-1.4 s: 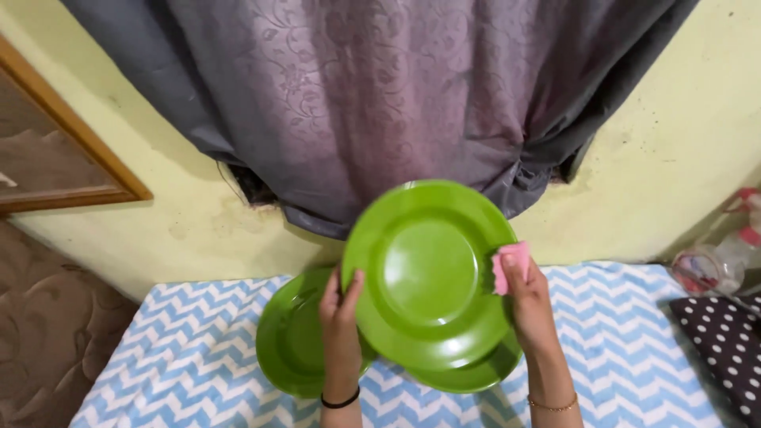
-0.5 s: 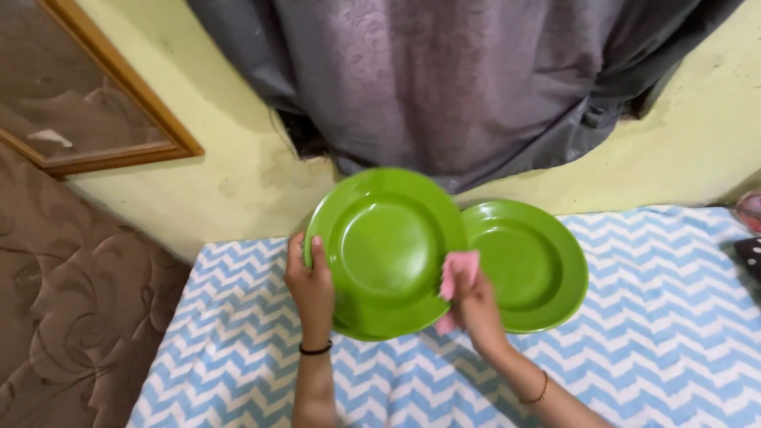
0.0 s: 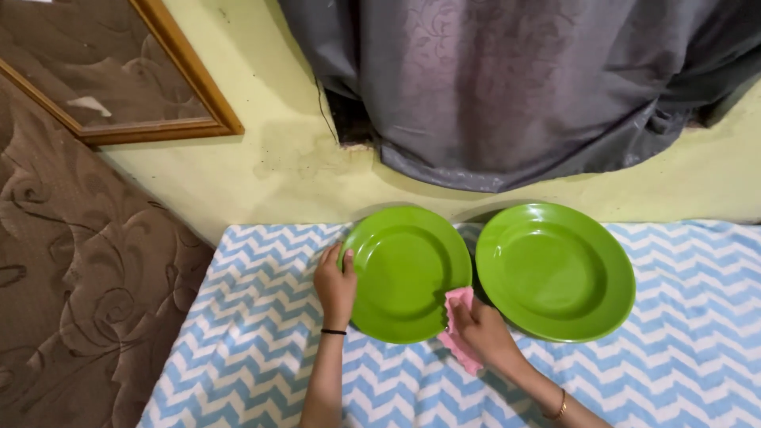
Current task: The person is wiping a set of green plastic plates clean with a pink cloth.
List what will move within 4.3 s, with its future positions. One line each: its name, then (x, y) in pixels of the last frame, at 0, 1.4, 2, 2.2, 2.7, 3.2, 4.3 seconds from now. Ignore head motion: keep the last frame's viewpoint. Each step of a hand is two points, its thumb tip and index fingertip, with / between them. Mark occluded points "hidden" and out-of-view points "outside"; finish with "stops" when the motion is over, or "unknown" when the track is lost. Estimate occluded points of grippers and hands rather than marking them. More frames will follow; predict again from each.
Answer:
green plastic plate: (405, 273) (375, 290) stops
green plastic plate: (554, 270) (492, 279) (507, 257) (507, 250) (462, 231) (512, 252) (450, 214)
pink cloth: (459, 323) (580, 276) (527, 268) (513, 258) (503, 245) (503, 224) (482, 255)
left hand: (348, 251)/(340, 244) (448, 241)/(442, 227) (436, 235)/(462, 233) (425, 236)/(456, 224) (383, 241)/(412, 221) (434, 264)/(440, 245) (370, 242)/(392, 219)
right hand: (454, 301)/(461, 317) (599, 246)/(595, 236) (553, 273)/(539, 234) (521, 273)/(512, 240) (478, 289)/(490, 234) (481, 261)/(511, 201) (456, 315)/(473, 247)

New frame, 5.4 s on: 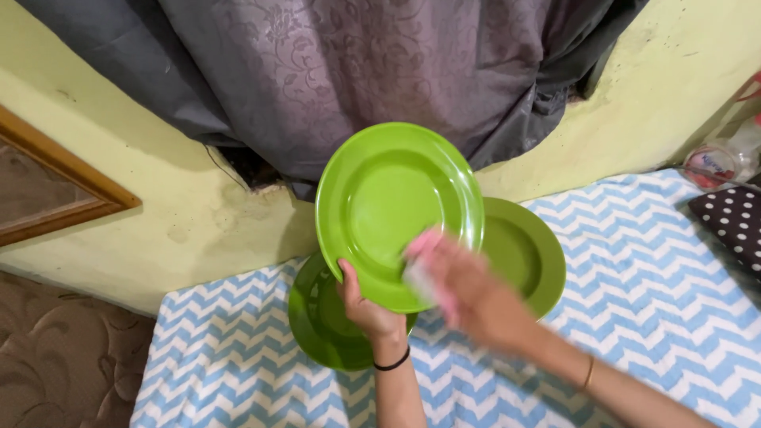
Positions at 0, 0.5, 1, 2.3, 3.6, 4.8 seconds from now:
green plastic plate: (400, 218) (457, 246) (419, 227) (403, 226) (422, 224) (449, 230)
pink cloth: (432, 266) (494, 184) (491, 188) (447, 244) (462, 253) (441, 224)
left hand: (338, 266)/(350, 241) (381, 270)/(385, 258) (351, 272)/(363, 256) (331, 260)/(358, 233) (344, 253)/(367, 227) (363, 249)/(391, 224)
right hand: (439, 304)/(423, 255) (472, 232)/(484, 181) (476, 239)/(485, 186) (442, 289)/(418, 250) (450, 286)/(431, 273) (430, 288)/(425, 226)

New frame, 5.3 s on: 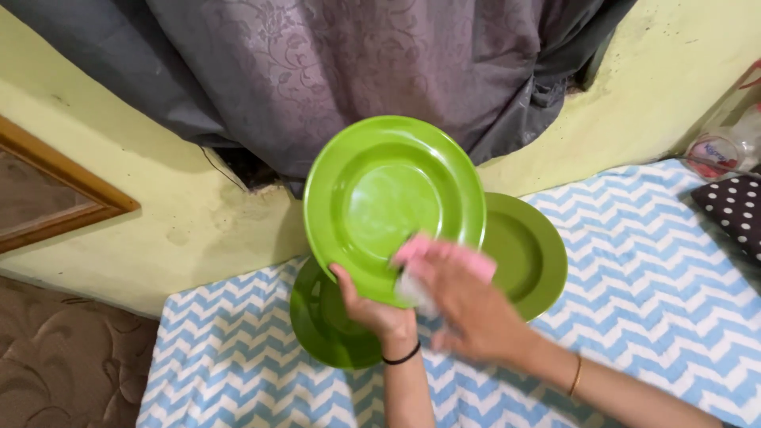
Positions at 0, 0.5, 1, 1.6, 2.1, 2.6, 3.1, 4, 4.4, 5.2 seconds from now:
green plastic plate: (395, 213) (395, 215) (417, 216) (433, 218) (476, 214) (442, 228) (443, 226) (441, 223) (428, 222) (418, 224)
pink cloth: (430, 266) (457, 233) (478, 174) (435, 276) (606, 198) (560, 155) (472, 189) (436, 262) (438, 264) (439, 269)
left hand: (332, 271)/(346, 238) (330, 274)/(347, 237) (348, 263)/(370, 233) (332, 263)/(371, 231) (355, 243)/(386, 228) (356, 242)/(381, 224) (363, 246)/(387, 233) (360, 253)/(385, 239) (347, 254)/(372, 236) (334, 256)/(360, 233)
right hand: (437, 325)/(426, 248) (460, 292)/(439, 238) (469, 226)/(468, 167) (441, 327)/(414, 279) (566, 173)/(562, 155) (569, 174)/(549, 163) (450, 258)/(456, 185) (436, 337)/(425, 250) (436, 335)/(427, 254) (444, 343)/(428, 265)

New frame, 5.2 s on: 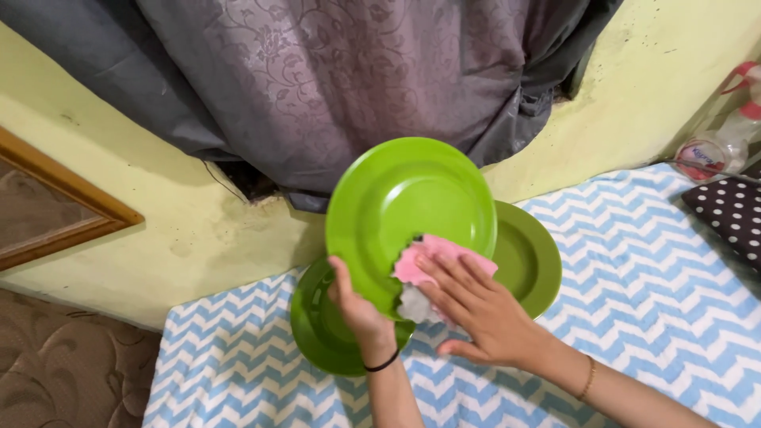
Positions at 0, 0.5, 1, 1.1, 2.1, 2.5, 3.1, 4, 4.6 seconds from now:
green plastic plate: (411, 228) (414, 228) (439, 232) (443, 236) (441, 234) (421, 233) (395, 218) (441, 260) (440, 242)
pink cloth: (433, 272) (452, 236) (465, 170) (437, 199) (408, 248) (410, 274) (461, 255) (459, 195) (464, 171)
left hand: (329, 261)/(355, 238) (334, 255)/(361, 236) (390, 257)/(394, 298) (391, 255)/(396, 294) (344, 271)/(368, 248) (351, 265)/(365, 254) (318, 266)/(339, 237) (371, 258)/(371, 292) (377, 257)/(383, 296)
right hand: (438, 345)/(421, 268) (454, 309)/(443, 239) (489, 210)/(476, 156) (461, 241)/(446, 181) (424, 309)/(392, 260) (421, 342)/(396, 287) (449, 285)/(467, 227) (476, 242)/(455, 183) (481, 210)/(449, 171)

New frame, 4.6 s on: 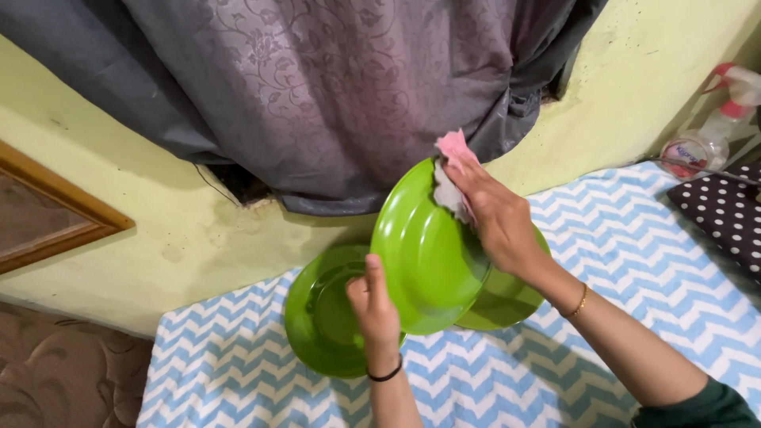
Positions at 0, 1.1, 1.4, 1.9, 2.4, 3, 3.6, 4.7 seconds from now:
green plastic plate: (433, 245) (375, 233) (413, 243) (379, 225) (410, 242) (363, 227) (401, 231) (436, 247)
pink cloth: (453, 174) (455, 238) (439, 168) (431, 284) (438, 172) (443, 258) (418, 290) (430, 214)
left hand: (370, 261)/(377, 300) (304, 279)/(330, 249) (347, 273)/(364, 277) (303, 276)/(328, 244) (344, 272)/(376, 283) (286, 284)/(306, 244) (319, 270)/(337, 253) (383, 253)/(385, 292)
right hand: (471, 211)/(438, 174) (463, 270)/(448, 229) (453, 213)/(424, 173) (439, 345)/(422, 304) (454, 218)/(425, 176) (458, 292)/(437, 259) (426, 347)/(408, 300) (454, 269)/(436, 200)

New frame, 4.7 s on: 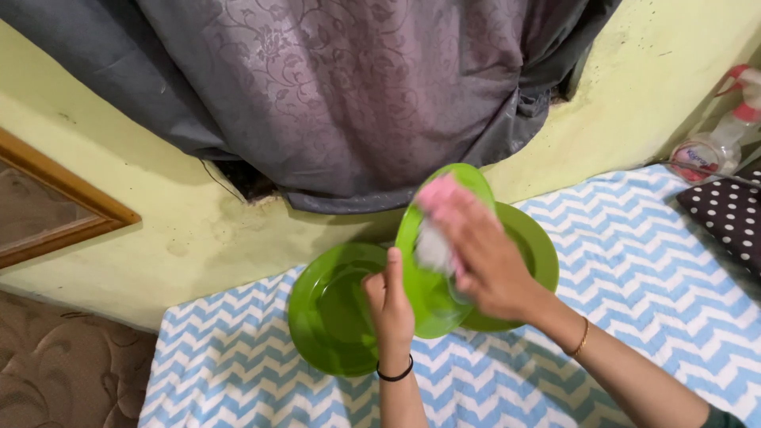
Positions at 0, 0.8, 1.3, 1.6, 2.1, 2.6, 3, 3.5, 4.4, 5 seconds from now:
green plastic plate: (446, 250) (445, 253) (374, 228) (425, 247) (428, 244) (427, 258) (472, 238) (430, 245) (436, 232) (408, 225)
pink cloth: (442, 216) (430, 216) (450, 272) (456, 174) (442, 244) (472, 290) (578, 213) (565, 202) (415, 275) (427, 284)
left hand: (393, 254)/(393, 293) (367, 279)/(410, 282) (297, 282)/(316, 241) (348, 266)/(371, 256) (351, 264)/(381, 260) (347, 267)/(375, 256) (350, 266)/(380, 242) (356, 266)/(378, 245) (360, 264)/(384, 235) (341, 271)/(360, 241)
right hand: (466, 272)/(449, 202) (433, 272)/(410, 221) (463, 312)/(440, 274) (480, 214)/(449, 171) (440, 296)/(428, 225) (470, 297)/(460, 291) (535, 209)/(548, 187) (598, 189)/(581, 188) (407, 310)/(404, 242) (424, 361)/(403, 288)

